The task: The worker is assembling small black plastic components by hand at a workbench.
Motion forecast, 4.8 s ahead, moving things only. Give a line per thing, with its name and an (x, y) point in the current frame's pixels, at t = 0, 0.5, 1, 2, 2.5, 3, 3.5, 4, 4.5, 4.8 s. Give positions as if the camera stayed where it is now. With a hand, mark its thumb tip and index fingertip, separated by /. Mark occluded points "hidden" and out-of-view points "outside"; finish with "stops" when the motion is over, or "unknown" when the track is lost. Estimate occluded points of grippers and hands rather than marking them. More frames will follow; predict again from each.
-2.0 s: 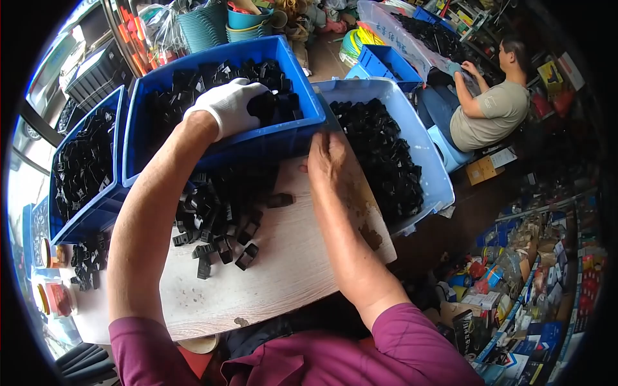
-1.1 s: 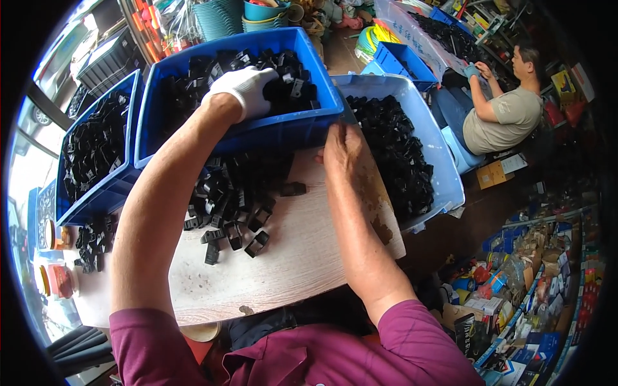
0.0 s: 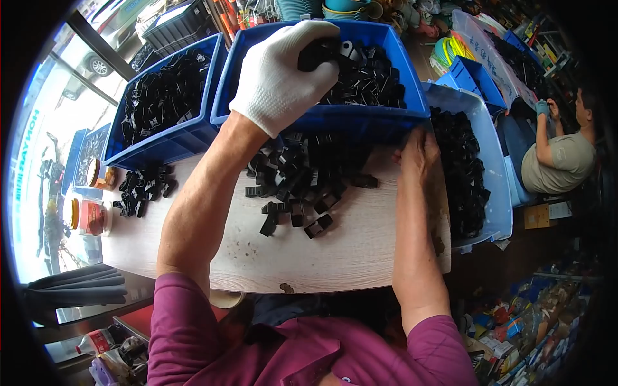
handful of black plastic clips: (317, 55) (305, 144) (307, 168) hidden hidden hidden hidden hidden hidden hidden
left hand: (329, 64)/(334, 34) (315, 166)/(331, 148) (312, 181)/(322, 153) (291, 155)/(298, 139) (288, 132)/(289, 100) (290, 65)/(274, 36) (311, 74)/(301, 43) (296, 79)/(305, 56) (287, 75)/(294, 60) (285, 80)/(290, 60)
right hand: (417, 126)/(410, 126) (422, 123)/(414, 123) (419, 121)/(411, 125) (440, 117)/(413, 121) (435, 108)/(422, 113) (432, 106)/(409, 110) (435, 112)/(407, 116) (428, 111)/(406, 121) (426, 111)/(397, 123) (426, 110)/(395, 125)

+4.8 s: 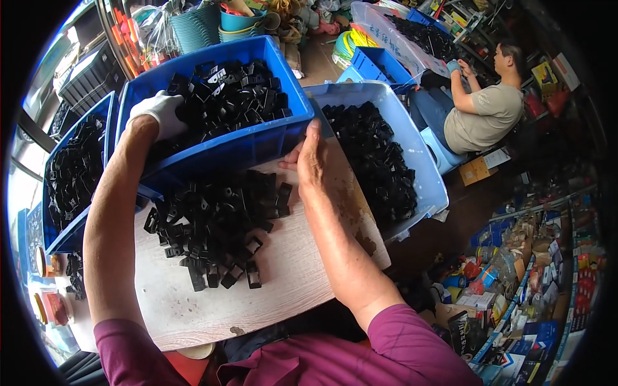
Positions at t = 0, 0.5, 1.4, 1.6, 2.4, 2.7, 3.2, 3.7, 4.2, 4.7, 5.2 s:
handful of black plastic clips: (186, 112) (188, 102) (187, 166) (214, 190) (203, 196) hidden hidden hidden hidden hidden hidden
handful of black plastic clips: hidden hidden hidden hidden hidden hidden (229, 82) (228, 84) (225, 88) (215, 75) (174, 164)
left hand: (177, 126)/(179, 102) (182, 117)/(184, 98) (202, 169)/(192, 129) (226, 205)/(228, 170) (213, 192)/(213, 178) (217, 108)/(203, 71) (231, 97)/(227, 69) (228, 97)/(227, 77) (225, 100)/(223, 82) (219, 88)/(215, 70) (182, 175)/(175, 130)
right hand: (319, 117)/(293, 139) (318, 117)/(295, 132) (321, 115)/(301, 127) (321, 117)/(302, 130) (321, 118)/(306, 128) (322, 120)/(308, 128) (323, 120)/(305, 129) (321, 118)/(305, 130) (322, 117)/(306, 128) (319, 117)/(302, 130) (315, 123)/(308, 121)

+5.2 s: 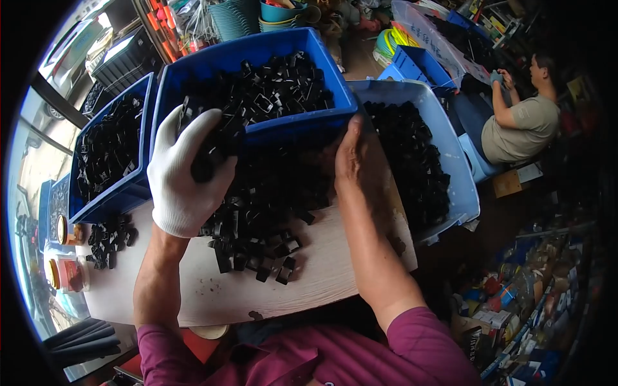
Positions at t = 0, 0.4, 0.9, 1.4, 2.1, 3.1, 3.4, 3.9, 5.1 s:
handful of black plastic clips: (212, 145) (229, 187) (232, 198) hidden hidden hidden hidden hidden hidden
black plastic clip frame: hidden hidden hidden (202, 175) (180, 248) (182, 255) (190, 245) (216, 267) (217, 267)
black plastic cover piece: hidden hidden hidden hidden hidden hidden hidden (123, 252) (133, 245)
left hand: (219, 157)/(216, 112) (232, 199)/(237, 166) (245, 205)/(235, 171) (216, 197)/(219, 181) (187, 261)/(169, 239) (181, 257)/(173, 241) (186, 254)/(184, 247) (210, 273)/(209, 265) (133, 229)/(132, 224)
right hand: (356, 118)/(349, 115) (354, 113)/(331, 128) (354, 114)/(332, 130) (362, 108)/(349, 120) (365, 106)/(356, 115) (370, 113)/(367, 112) (284, 190)/(286, 176) (210, 274)/(220, 251) (214, 274)/(224, 263)

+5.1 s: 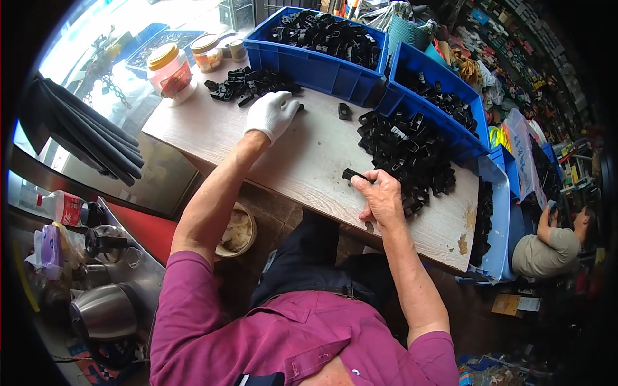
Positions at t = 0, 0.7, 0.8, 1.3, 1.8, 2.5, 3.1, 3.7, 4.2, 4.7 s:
black plastic cover piece: (298, 106) (301, 113) (306, 119) (353, 173) (358, 178) (361, 179) hidden hidden hidden hidden
black plastic clip frame: (345, 111) (345, 111) (345, 111) (345, 111) (345, 111) (349, 114) (354, 117) (375, 172) (356, 176) (352, 175)
left hand: (293, 100)/(290, 98) (299, 117)/(299, 110) (303, 123)/(305, 113) (342, 173)/(354, 166) (344, 184)/(356, 178) (349, 112)/(342, 107) (344, 113)/(344, 111) (371, 169)/(376, 168) (328, 123)/(324, 115) (286, 108)/(285, 107)
right hand: (354, 178)/(359, 179) (351, 179)/(358, 176) (350, 179)/(357, 176) (351, 181)/(359, 175) (352, 187)/(355, 177) (356, 187)/(363, 184) (474, 187)/(472, 187) (377, 174)/(377, 171) (355, 175)/(360, 176) (351, 173)/(358, 177)

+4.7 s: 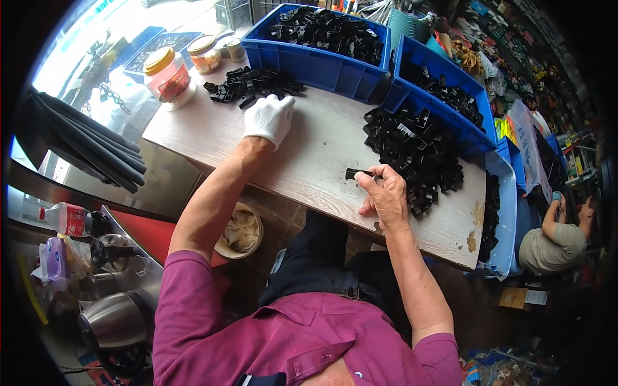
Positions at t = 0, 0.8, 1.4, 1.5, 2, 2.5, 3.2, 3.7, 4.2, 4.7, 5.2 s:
black plastic cover piece: hidden hidden (296, 140) (302, 140) (313, 141) (310, 132) (291, 121) (294, 136) (315, 142) (355, 165) (358, 170)
left hand: (288, 108)/(287, 107) (295, 126)/(288, 118) (290, 143)/(289, 136) (297, 144)/(294, 138) (306, 142)/(311, 138) (303, 125)/(307, 121) (292, 117)/(292, 114) (290, 129)/(299, 126) (308, 144)/(316, 133) (343, 164)/(354, 156) (343, 176)/(356, 168)

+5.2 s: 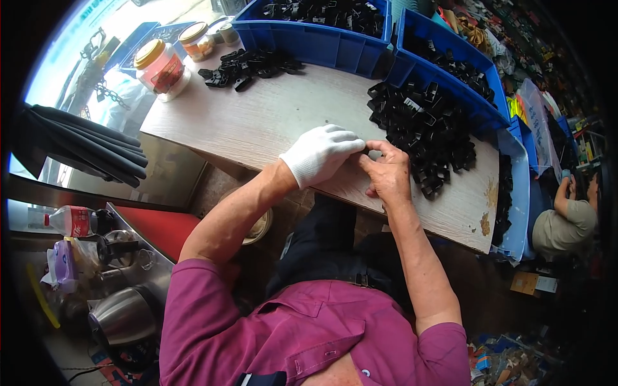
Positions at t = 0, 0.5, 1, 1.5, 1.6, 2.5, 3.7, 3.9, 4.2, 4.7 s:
black plastic clip frame: (366, 150) (356, 150) (423, 167) hidden hidden hidden hidden hidden hidden hidden
black plastic cover piece: (363, 149) (354, 148) (422, 166) hidden hidden hidden hidden hidden hidden hidden
black plastic cover piece: hidden hidden (294, 76) (301, 81) (302, 84) (340, 129) (417, 190) (417, 193) (416, 191) hidden
left hand: (347, 155)/(360, 146) (319, 113)/(329, 100) (287, 78)/(290, 72) (293, 82)/(300, 73) (295, 87)/(302, 77) (333, 136)/(340, 121) (399, 194)/(412, 187) (399, 199)/(414, 188) (393, 194)/(408, 181) (272, 76)/(265, 70)
right hand: (356, 157)/(362, 146) (354, 158)/(361, 152) (426, 165)/(425, 162) (460, 188)/(463, 178) (436, 193)/(440, 177) (424, 192)/(428, 186) (408, 197)/(408, 185) (411, 199)/(411, 187) (409, 197)/(412, 189) (501, 190)/(500, 192)

